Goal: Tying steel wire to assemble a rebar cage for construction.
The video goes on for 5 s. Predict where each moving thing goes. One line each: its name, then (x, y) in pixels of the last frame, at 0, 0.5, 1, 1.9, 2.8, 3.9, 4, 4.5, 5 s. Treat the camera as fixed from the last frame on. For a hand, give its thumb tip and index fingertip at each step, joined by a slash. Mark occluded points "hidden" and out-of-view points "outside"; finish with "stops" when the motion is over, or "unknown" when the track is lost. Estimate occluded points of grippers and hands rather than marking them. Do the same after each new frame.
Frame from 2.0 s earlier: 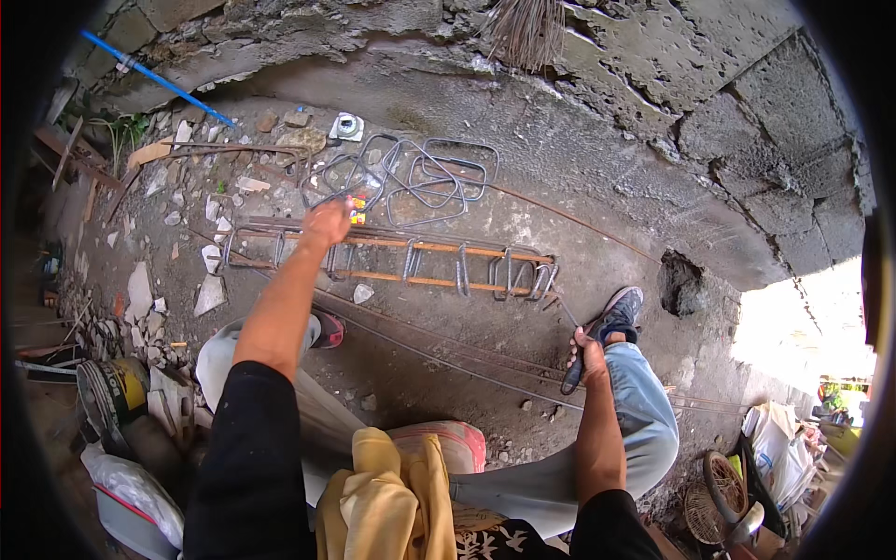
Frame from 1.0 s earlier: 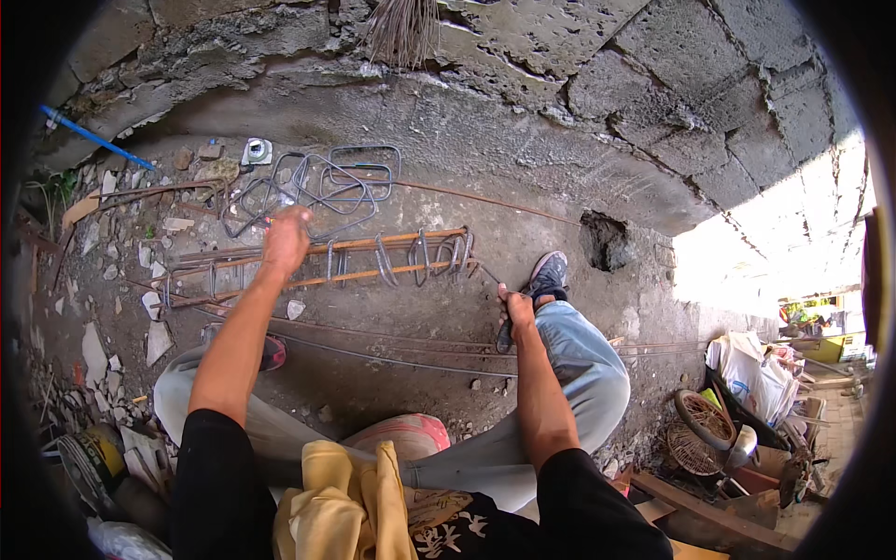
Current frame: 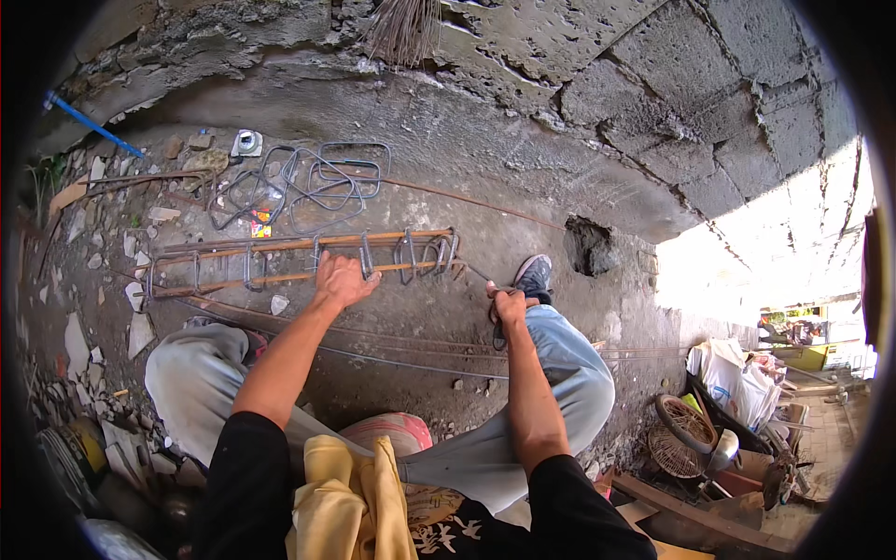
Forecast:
rebar cage with stirrups: (300, 262) (301, 262) (323, 255) (301, 262) stops
hooked metal rebar tool: (494, 293) (484, 289) (456, 282) (487, 291) (484, 295) (476, 346) (441, 359) (401, 332) (402, 319)
left hand: (378, 278)/(353, 272) (378, 278)/(347, 278) (345, 265)/(331, 255) (367, 276)/(373, 278) (343, 277)/(347, 235) (343, 274)/(352, 234) (344, 272)/(356, 231) (344, 273)/(357, 231) (347, 266)/(359, 226)
right hand: (490, 283)/(492, 299) (482, 281)/(480, 296) (463, 276)/(465, 292) (485, 284)/(484, 299) (478, 289)/(479, 302) (468, 339)/(465, 354) (436, 357)/(442, 370) (399, 333)/(408, 323) (393, 325)/(403, 322)

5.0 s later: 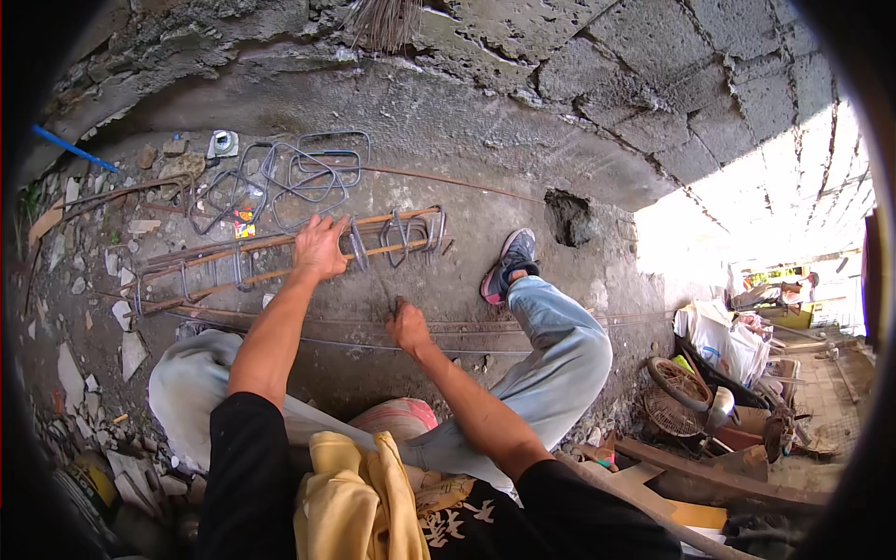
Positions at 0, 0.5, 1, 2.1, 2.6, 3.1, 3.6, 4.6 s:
hooked metal rebar tool: (395, 305) (396, 309) (389, 319) (508, 348) (408, 248) (451, 277) (458, 293) (442, 296)
left hand: (335, 258)/(343, 216) (344, 263)/(353, 223) (350, 264)/(359, 223) (350, 263)/(353, 231) (415, 320)/(418, 317) (346, 300)/(356, 303) (360, 286)/(370, 295) (354, 299)/(362, 285)
right hand: (387, 311)/(395, 308) (387, 314)/(396, 307) (386, 322)/(395, 319) (447, 370)/(451, 379) (419, 299)/(423, 288) (444, 277)/(449, 261) (450, 293)/(449, 281) (437, 298)/(437, 286)

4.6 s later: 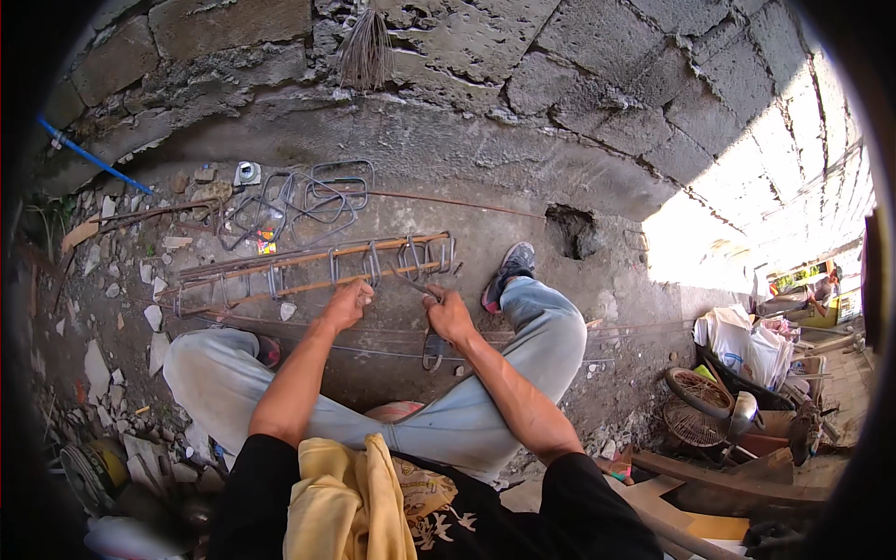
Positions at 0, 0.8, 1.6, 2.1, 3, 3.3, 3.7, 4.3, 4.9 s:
hooked metal rebar tool: (434, 297) (445, 301) (431, 257) (441, 266) (452, 247) (459, 264) (453, 315) (418, 322) (460, 243)
left hand: (362, 304)/(369, 292) (377, 289)/(377, 275) (376, 277)/(382, 272) (373, 295)/(380, 274) (379, 288)/(389, 257) (375, 289)/(372, 247) stops
right hand: (428, 297)/(431, 288) (433, 306)/(435, 294) (436, 274)/(437, 266) (452, 287)/(454, 273) (447, 252)/(453, 243) (467, 273)/(466, 257) (471, 328)/(476, 334) (421, 340)/(439, 335) (448, 237)/(469, 241)

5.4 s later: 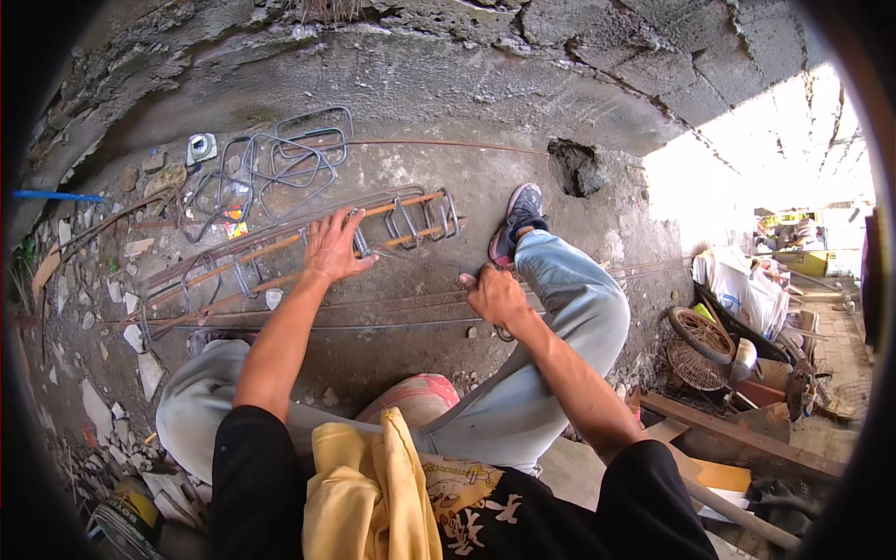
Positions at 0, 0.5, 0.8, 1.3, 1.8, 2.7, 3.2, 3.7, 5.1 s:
rebar cage with stirrups: (298, 256) (292, 256) (293, 256) (286, 260) (286, 260) (282, 266) (287, 265) (295, 258) (313, 245)
hooked metal rebar tool: (470, 280) (481, 290) (479, 295) (486, 259) (513, 181) (443, 192) (453, 201) (462, 206) (489, 215)
left hand: (372, 260)/(361, 212) (385, 265)/(359, 211) (377, 257)/(360, 208) (385, 259)/(370, 209) (354, 262)/(366, 216) (193, 295)/(189, 307) (184, 288)/(181, 292) (197, 295)/(178, 287) (383, 249)/(378, 222)
right hand: (466, 280)/(488, 281) (458, 280)/(475, 290) (457, 286)/(471, 297) (489, 253)/(487, 273) (487, 179)/(488, 191) (446, 200)/(459, 200) (439, 207)/(458, 212) (440, 209)/(459, 213) (456, 222)/(450, 220)

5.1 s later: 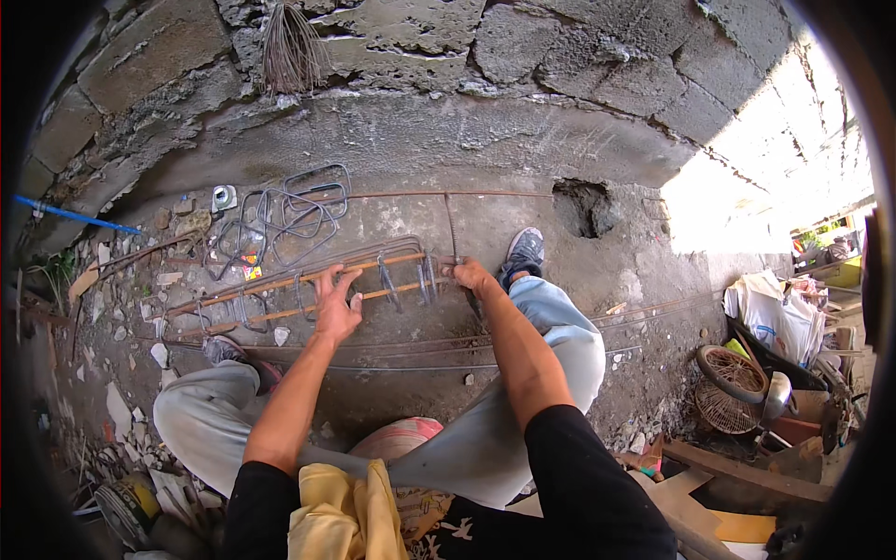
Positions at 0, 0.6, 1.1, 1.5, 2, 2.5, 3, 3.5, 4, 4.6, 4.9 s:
rebar cage with stirrups: (302, 291) (302, 295) (304, 298) (301, 300) (297, 291) (300, 302) (300, 297) (306, 300) (292, 307) (293, 305) (294, 299)
hooked metal rebar tool: (456, 260) (450, 250) (446, 252) (461, 264) (462, 280) stops
left hand: (363, 296)/(356, 271) (351, 314)/(325, 265) (346, 318)/(328, 265) (346, 316)/(328, 265) (346, 309)/(327, 259) (386, 312)/(374, 253) (385, 297)/(390, 290) (386, 301)/(391, 292) (387, 305)/(394, 294) (391, 306)/(396, 284) (408, 298)/(395, 276)
right hand: (443, 268)/(441, 267) (427, 249)/(432, 260) (431, 240)/(433, 266) (448, 260)/(456, 278) (439, 260)/(435, 251) (431, 283)/(420, 278) (425, 273)/(419, 269) (406, 267)/(411, 273) stops

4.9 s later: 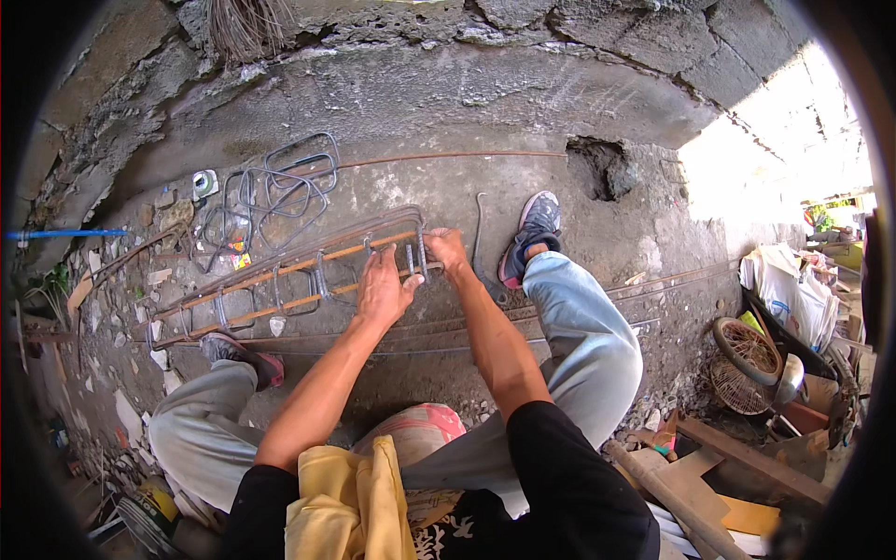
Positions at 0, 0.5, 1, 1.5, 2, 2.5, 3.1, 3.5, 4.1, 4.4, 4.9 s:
rebar cage with stirrups: (290, 284) (288, 285) (288, 289) (278, 298) (276, 306) (278, 315) (312, 318) stops
short piece of tie wire: hidden hidden hidden hidden hidden hidden outside outside (410, 264) (452, 268) (438, 317)
left hand: (418, 277)/(403, 253) (439, 253)/(418, 262) (431, 252)/(413, 255) (440, 252)/(428, 254) (447, 255)/(428, 253) (430, 250)/(418, 249) outside unknown
right hand: (419, 235)/(421, 243) (423, 235)/(425, 242) (423, 240)/(421, 242) (502, 209)/(502, 210) (471, 257)/(473, 250) (472, 242)/(475, 234) (478, 242)/(477, 230) (474, 241)/(475, 231) (415, 306)/(392, 313) (480, 281)/(472, 274) (448, 338)/(441, 344)

